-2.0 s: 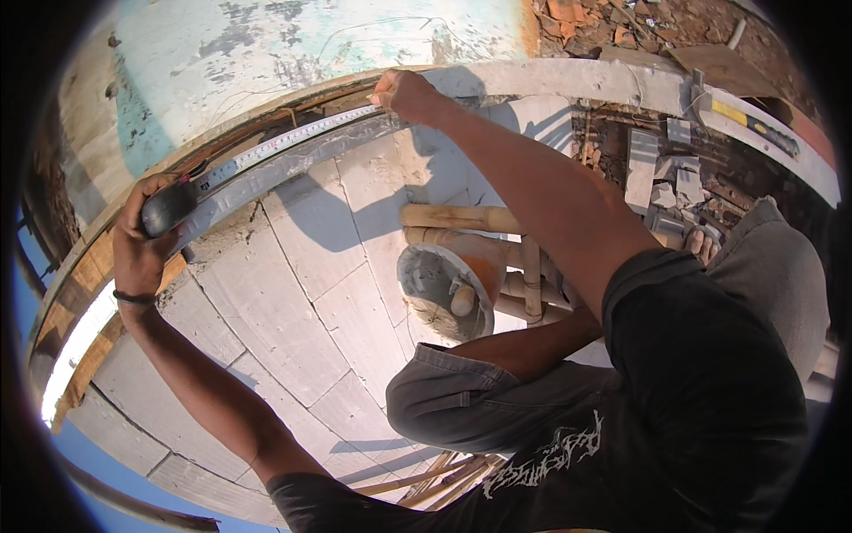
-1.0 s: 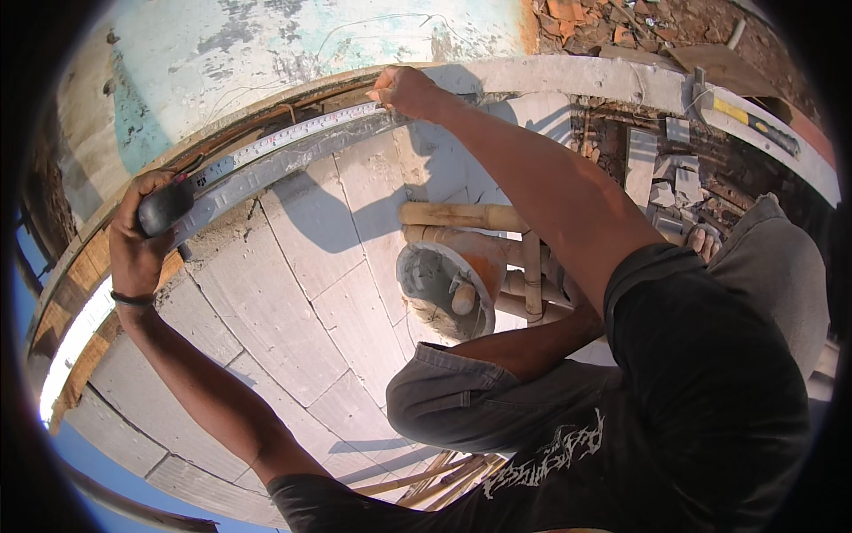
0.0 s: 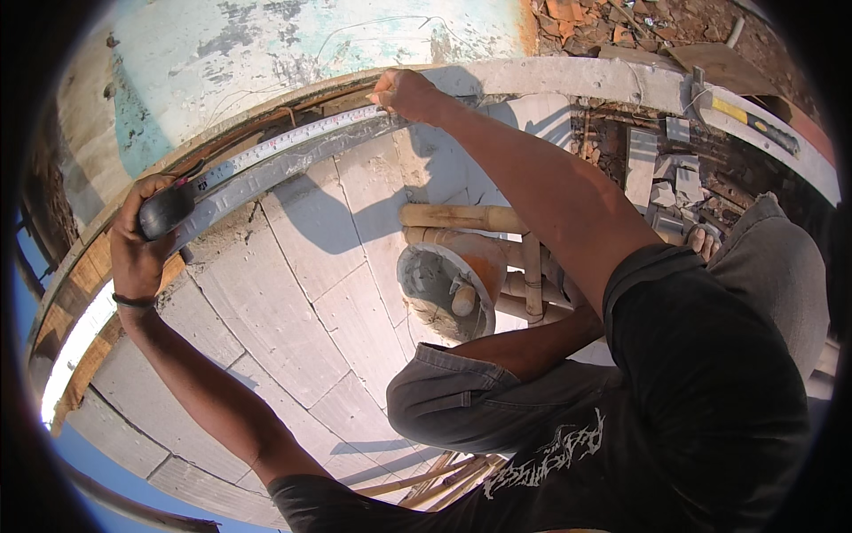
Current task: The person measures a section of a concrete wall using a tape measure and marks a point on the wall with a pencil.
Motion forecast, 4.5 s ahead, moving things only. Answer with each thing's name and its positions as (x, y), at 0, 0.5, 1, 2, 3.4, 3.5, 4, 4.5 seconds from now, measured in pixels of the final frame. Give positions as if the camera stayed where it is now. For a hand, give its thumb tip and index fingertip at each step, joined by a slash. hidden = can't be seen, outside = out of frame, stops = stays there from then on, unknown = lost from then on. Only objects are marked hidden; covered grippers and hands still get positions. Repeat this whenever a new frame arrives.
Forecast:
short green pencil: hidden (361, 88) (305, 154) stops
right hand: (370, 101)/(376, 96) (344, 96)/(350, 93) (293, 161)/(299, 150) stops

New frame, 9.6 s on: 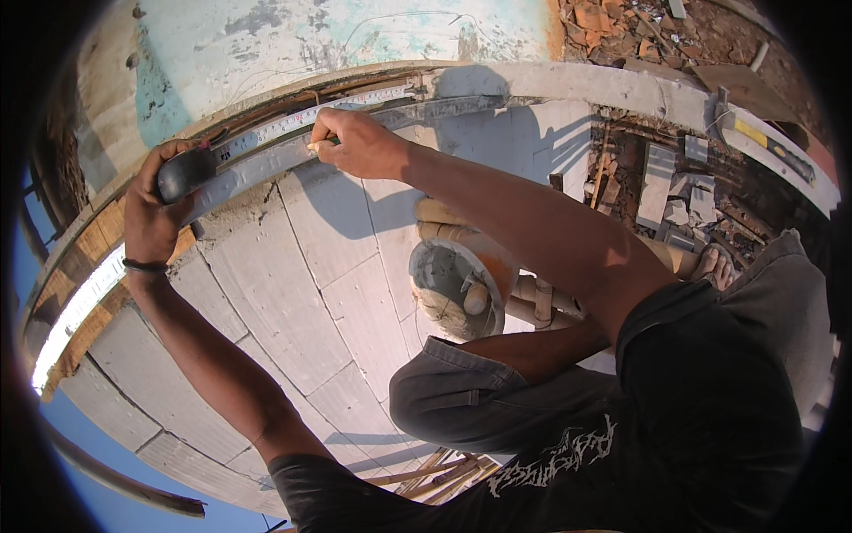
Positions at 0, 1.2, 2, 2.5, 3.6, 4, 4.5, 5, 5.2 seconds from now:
short green pencil: (328, 141) (329, 138) (329, 137) (356, 129) (336, 128) stops
right hand: (315, 146)/(318, 139) (315, 147)/(319, 139) (314, 144)/(316, 137) (340, 140)/(335, 129) (319, 139)/(323, 129) (315, 143)/(321, 134) (311, 149)/(317, 141) stops

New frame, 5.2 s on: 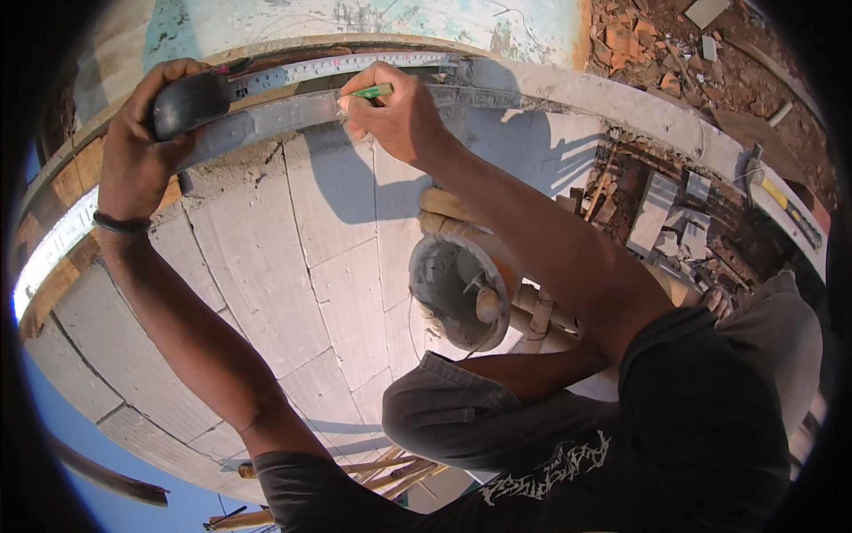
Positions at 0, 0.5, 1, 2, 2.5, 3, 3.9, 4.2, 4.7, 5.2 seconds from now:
black tape measure with white blade: (190, 104) (190, 103) (183, 98) (45, 225) (46, 233) (53, 223) (47, 226) (52, 225) (53, 230) (56, 223)
short green pencil: (367, 92) (366, 86) outside (355, 58) (348, 67) (355, 65) (351, 61) (352, 64) (354, 65) (370, 35)
left hand: (193, 131)/(204, 74) (191, 129)/(202, 74) (190, 120)/(196, 69) (61, 241)/(48, 191) (62, 247)/(45, 200) (69, 245)/(53, 194) (64, 244)/(48, 194) (68, 245)/(52, 194) (70, 252)/(52, 202) (74, 250)/(57, 194)
right hand: (342, 107)/(346, 103) (339, 101)/(344, 95) (463, 43)/(468, 45) (332, 73)/(324, 66) (326, 88)/(328, 84) (332, 81)/(334, 77) (328, 79)/(328, 75) (331, 81)/(331, 78) (330, 84)/(332, 78) (344, 43)/(339, 49)

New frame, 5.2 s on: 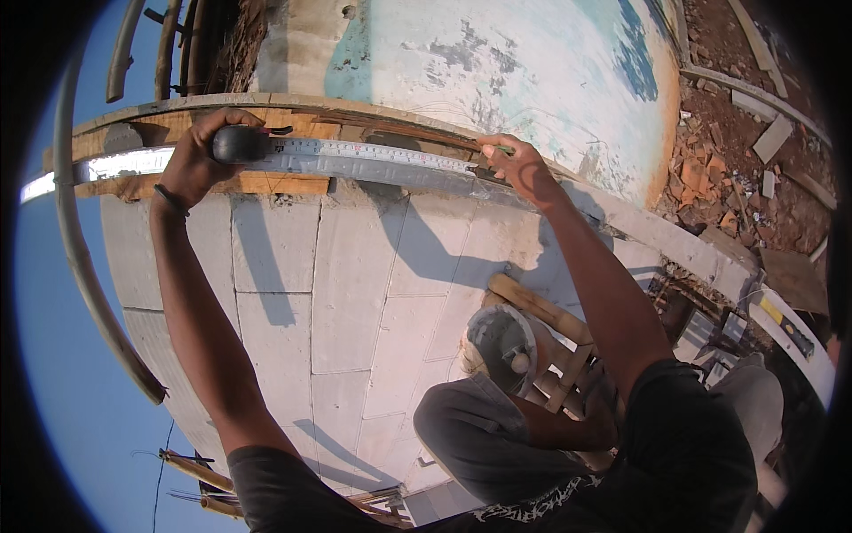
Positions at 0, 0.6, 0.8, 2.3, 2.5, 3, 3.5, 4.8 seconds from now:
black tape measure with white blade: (241, 144) (238, 145) (240, 145) (221, 147) (223, 147) (225, 149) (232, 148) (232, 149)
short green pencil: (502, 148) (502, 154) (446, 157) (397, 195) (399, 197) (405, 196) (390, 166) hidden
left hand: (243, 174)/(256, 126) (240, 175)/(255, 129) (242, 170)/(256, 123) (223, 163)/(233, 129) (226, 163)/(234, 130) (226, 166)/(237, 127) (233, 175)/(247, 128) (232, 179)/(247, 132)
right hand: (485, 148)/(478, 148) (483, 154)/(483, 150) (423, 161)/(423, 154) (378, 204)/(381, 204) (381, 205)/(384, 205) (386, 203)/(390, 203) (376, 172)/(380, 163) unknown

